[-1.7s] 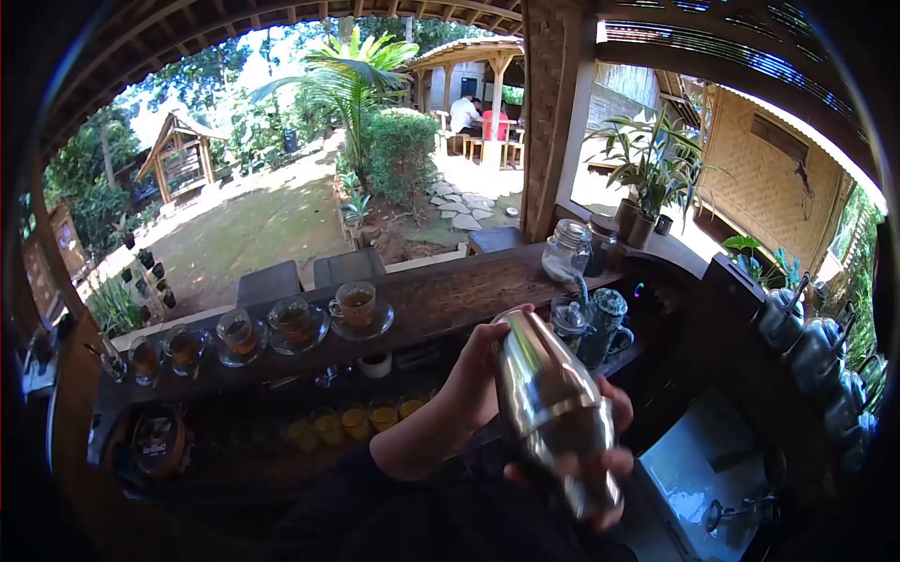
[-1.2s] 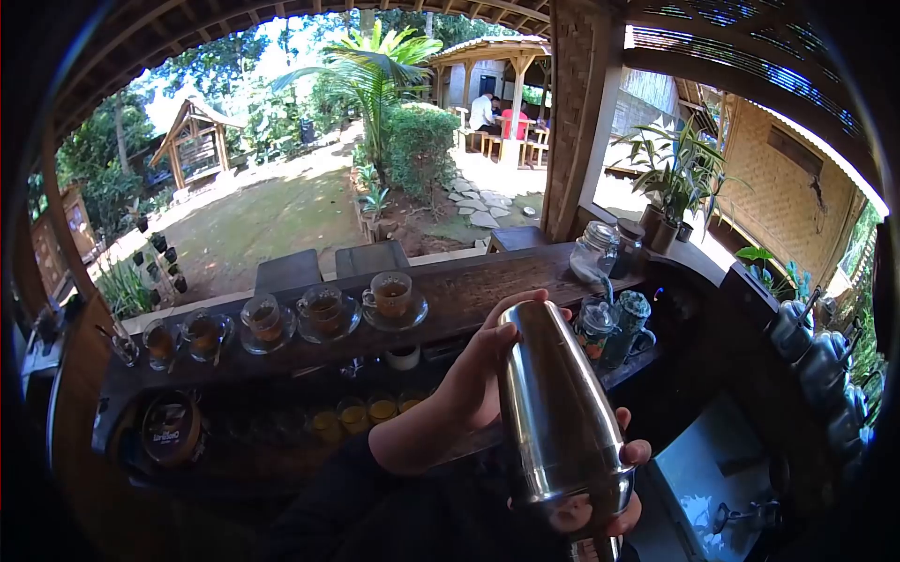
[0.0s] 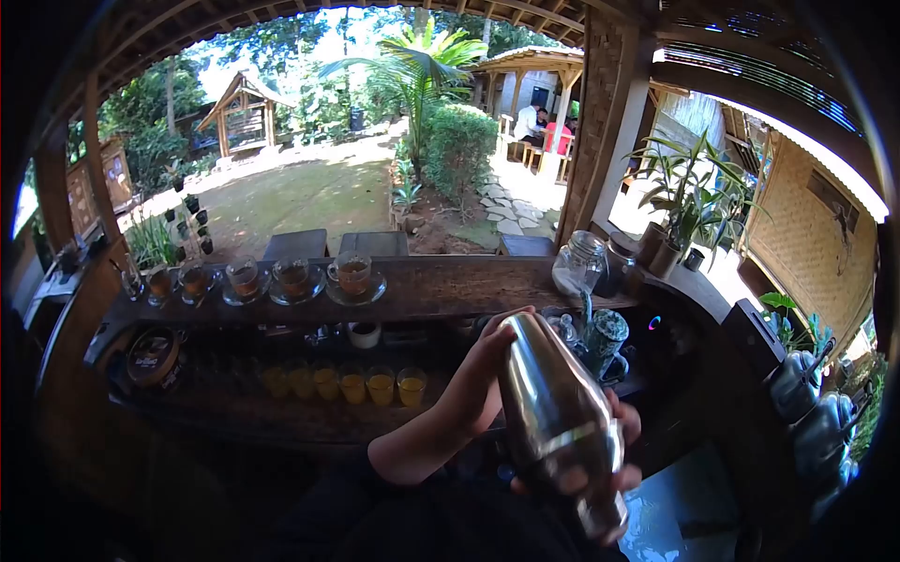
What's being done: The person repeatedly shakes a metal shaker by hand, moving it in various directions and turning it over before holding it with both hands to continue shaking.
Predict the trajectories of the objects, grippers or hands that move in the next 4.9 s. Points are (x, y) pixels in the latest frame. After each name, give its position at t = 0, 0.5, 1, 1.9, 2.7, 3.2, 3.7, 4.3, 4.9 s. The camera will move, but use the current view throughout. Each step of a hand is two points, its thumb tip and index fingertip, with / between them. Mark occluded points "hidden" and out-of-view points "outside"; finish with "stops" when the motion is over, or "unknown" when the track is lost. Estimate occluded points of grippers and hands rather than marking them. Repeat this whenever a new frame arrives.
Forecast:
stainless steel cocktail shaker: (560, 419) (534, 416) (491, 375) (398, 386) (533, 459) (551, 419) (464, 407) (224, 483) (171, 554)
left hand: (503, 324)/(533, 317) (478, 306)/(510, 294) (435, 287)/(484, 297) (369, 304)/(413, 310) (444, 358)/(482, 337) (451, 361)/(477, 339) (381, 372)/(421, 365) (194, 415)/(224, 407) (138, 446)/(166, 436)
right hand: (521, 475)/(621, 471) (508, 487)/(587, 494) (458, 383)/(520, 423) (346, 421)/(400, 422) (498, 498)/(580, 507) (529, 459)/(603, 421) (441, 487)/(545, 435) (202, 534)/(211, 557) unknown

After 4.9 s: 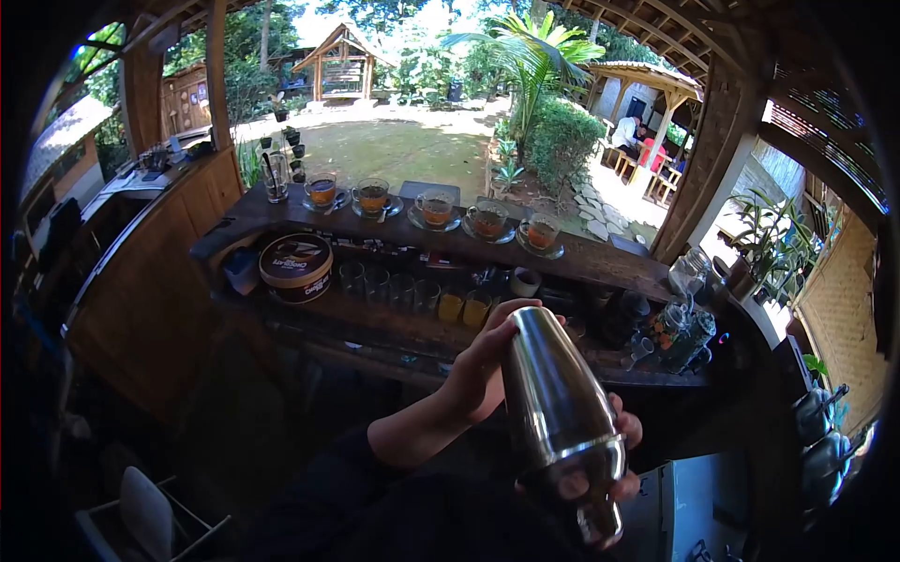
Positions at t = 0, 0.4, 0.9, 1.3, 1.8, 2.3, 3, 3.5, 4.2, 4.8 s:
stainless steel cocktail shaker: (562, 419) (542, 423) (591, 378) (614, 395) (663, 411) (730, 532) (734, 524) (720, 488) (691, 447) (657, 392)
left hand: (505, 317)/(537, 309) (487, 311)/(516, 301) (517, 319)/(542, 319) (550, 330)/(571, 326) (593, 374)/(606, 371) (697, 487)/(699, 454) (700, 492)/(699, 465) (675, 457)/(670, 431) (652, 408)/(651, 382) (596, 335)/(614, 333)
right hand: (536, 470)/(619, 478) (502, 479)/(587, 462) (566, 436)/(635, 382) (576, 444)/(657, 416) (651, 463)/(721, 445) outside/(770, 549) outside/(773, 549) (706, 532)/(770, 507) (701, 482)/(727, 443) (631, 435)/(698, 424)

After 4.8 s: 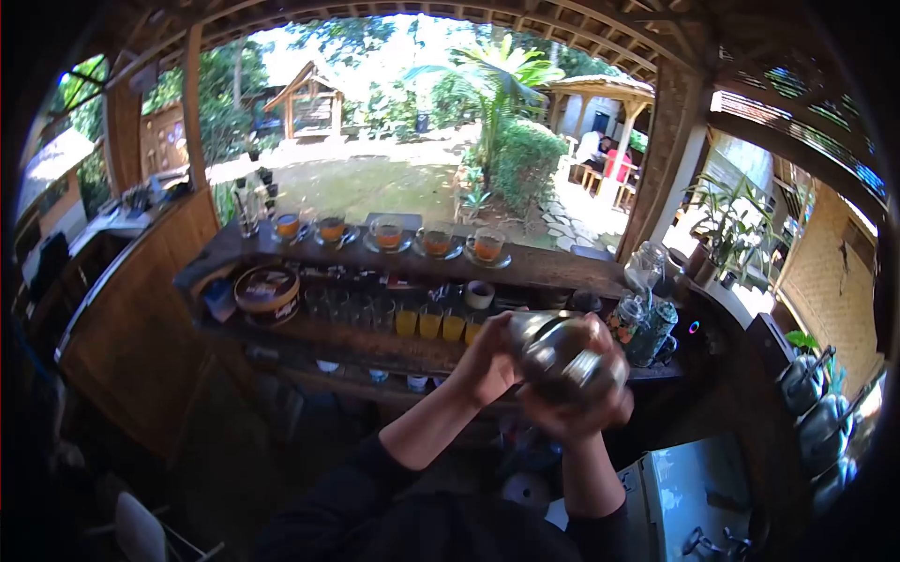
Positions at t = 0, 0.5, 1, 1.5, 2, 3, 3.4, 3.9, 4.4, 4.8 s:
stainless steel cocktail shaker: (565, 358) (325, 342) (299, 357) (381, 333) (454, 269) (671, 342) (658, 358) (656, 326) (704, 337) (644, 296)
left hand: (505, 315)/(529, 314) (332, 275)/(354, 243) (289, 284)/(310, 254) (351, 281)/(373, 258) (430, 283)/(424, 253) (594, 277)/(611, 278) (597, 300)/(611, 304) (603, 264)/(614, 264) (685, 261)/(696, 254) (614, 257)/(629, 264)
right hand: (532, 395)/(597, 376) (330, 410)/(300, 427) (315, 439)/(294, 471) (415, 386)/(428, 416) (495, 308)/(499, 282) (711, 396)/(723, 349) (680, 398)/(730, 372) (661, 305)/(723, 298) (688, 312)/(714, 291) (641, 301)/(656, 269)

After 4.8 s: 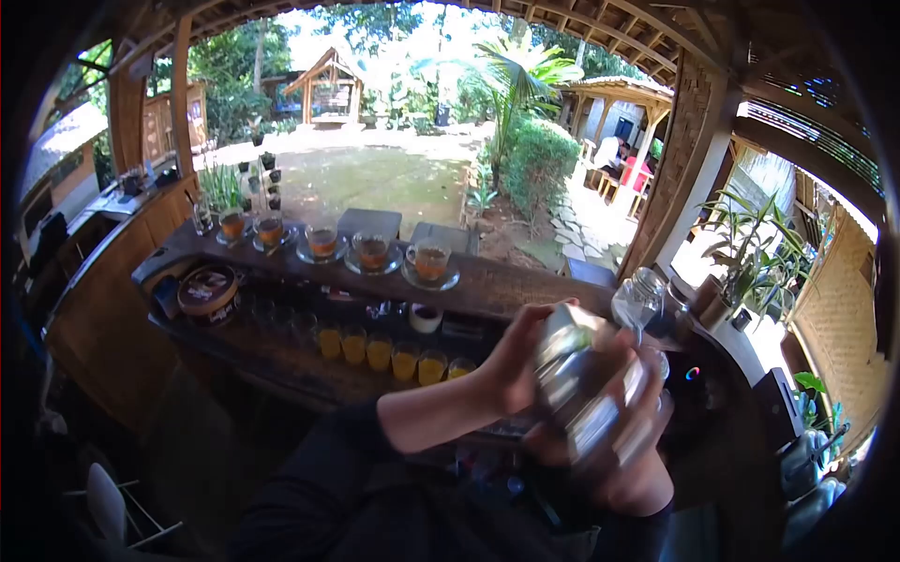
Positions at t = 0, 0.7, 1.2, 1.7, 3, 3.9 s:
stainless steel cocktail shaker: (584, 386) (290, 292) (211, 260) (188, 281) (506, 365) (656, 443)
left hand: (554, 309)/(582, 320) (281, 292)/(325, 281) (202, 249)/(229, 228) (205, 238)/(238, 233) (421, 302)/(467, 304) (607, 319)/(647, 307)
right hand: (569, 401)/(599, 360) (289, 322)/(265, 281) (208, 284)/(184, 260) (176, 328)/(147, 334) (455, 425)/(540, 414) (649, 412)/(719, 390)

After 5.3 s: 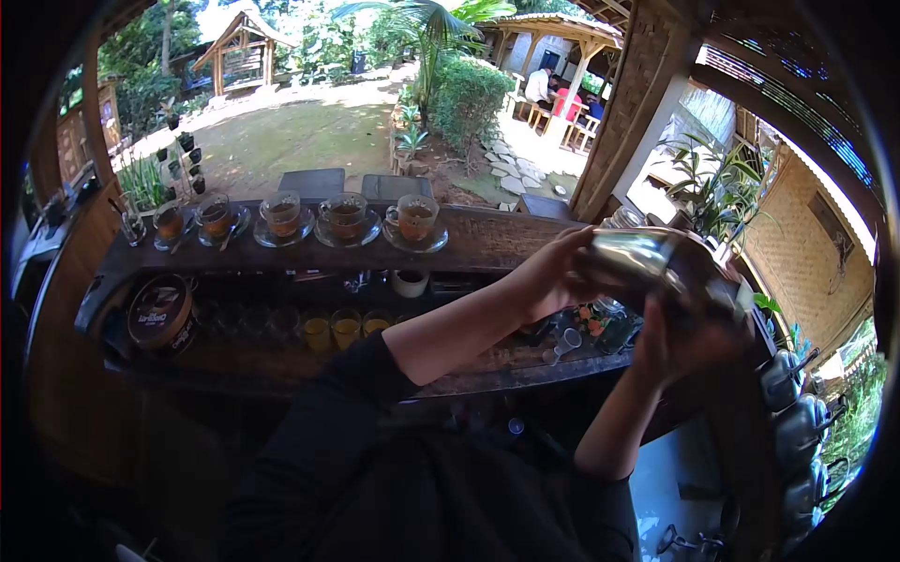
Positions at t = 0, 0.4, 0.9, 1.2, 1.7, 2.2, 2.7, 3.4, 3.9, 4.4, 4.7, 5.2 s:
stainless steel cocktail shaker: (664, 274) (575, 313) (385, 343) (335, 438) (239, 379) (268, 272) (371, 357) (441, 410) (333, 322) (258, 279) (250, 388) (367, 348)
left hand: (595, 230)/(613, 240) (519, 243)/(544, 231) (328, 283)/(394, 268) (274, 280)/(347, 246) (185, 294)/(244, 248) (272, 227)/(348, 206) (271, 302)/(375, 244) (357, 335)/(415, 314) (307, 300)/(345, 278) (250, 273)/(284, 253) (214, 288)/(256, 243) (346, 257)/(395, 246)
right hand: (648, 309)/(743, 321) (562, 358)/(639, 356) (435, 427)/(463, 436) (446, 540)/outside (284, 453)/(266, 481) (286, 376)/(264, 365) (385, 429)/(397, 445) (499, 467)/(530, 458) (371, 396)/(374, 355) (259, 354)/(227, 310) (288, 461)/(277, 507) (409, 437)/(402, 455)

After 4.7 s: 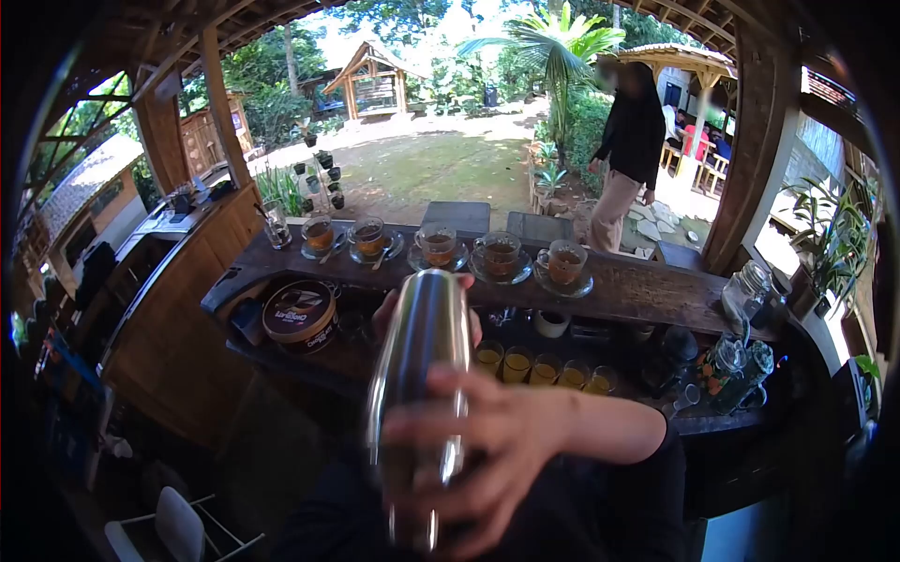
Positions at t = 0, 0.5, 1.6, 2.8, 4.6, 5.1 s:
stainless steel cocktail shaker: (419, 400) (528, 381) (840, 450) (790, 331) (838, 378) (830, 445)
left hand: (388, 309)/(435, 276) (513, 298)/(556, 293) (840, 371)/(840, 354) (745, 272)/(750, 287) (813, 341)/(810, 339) (821, 379)/(822, 361)
right hand: (440, 466)/(431, 501) (552, 460)/(555, 471) unknown

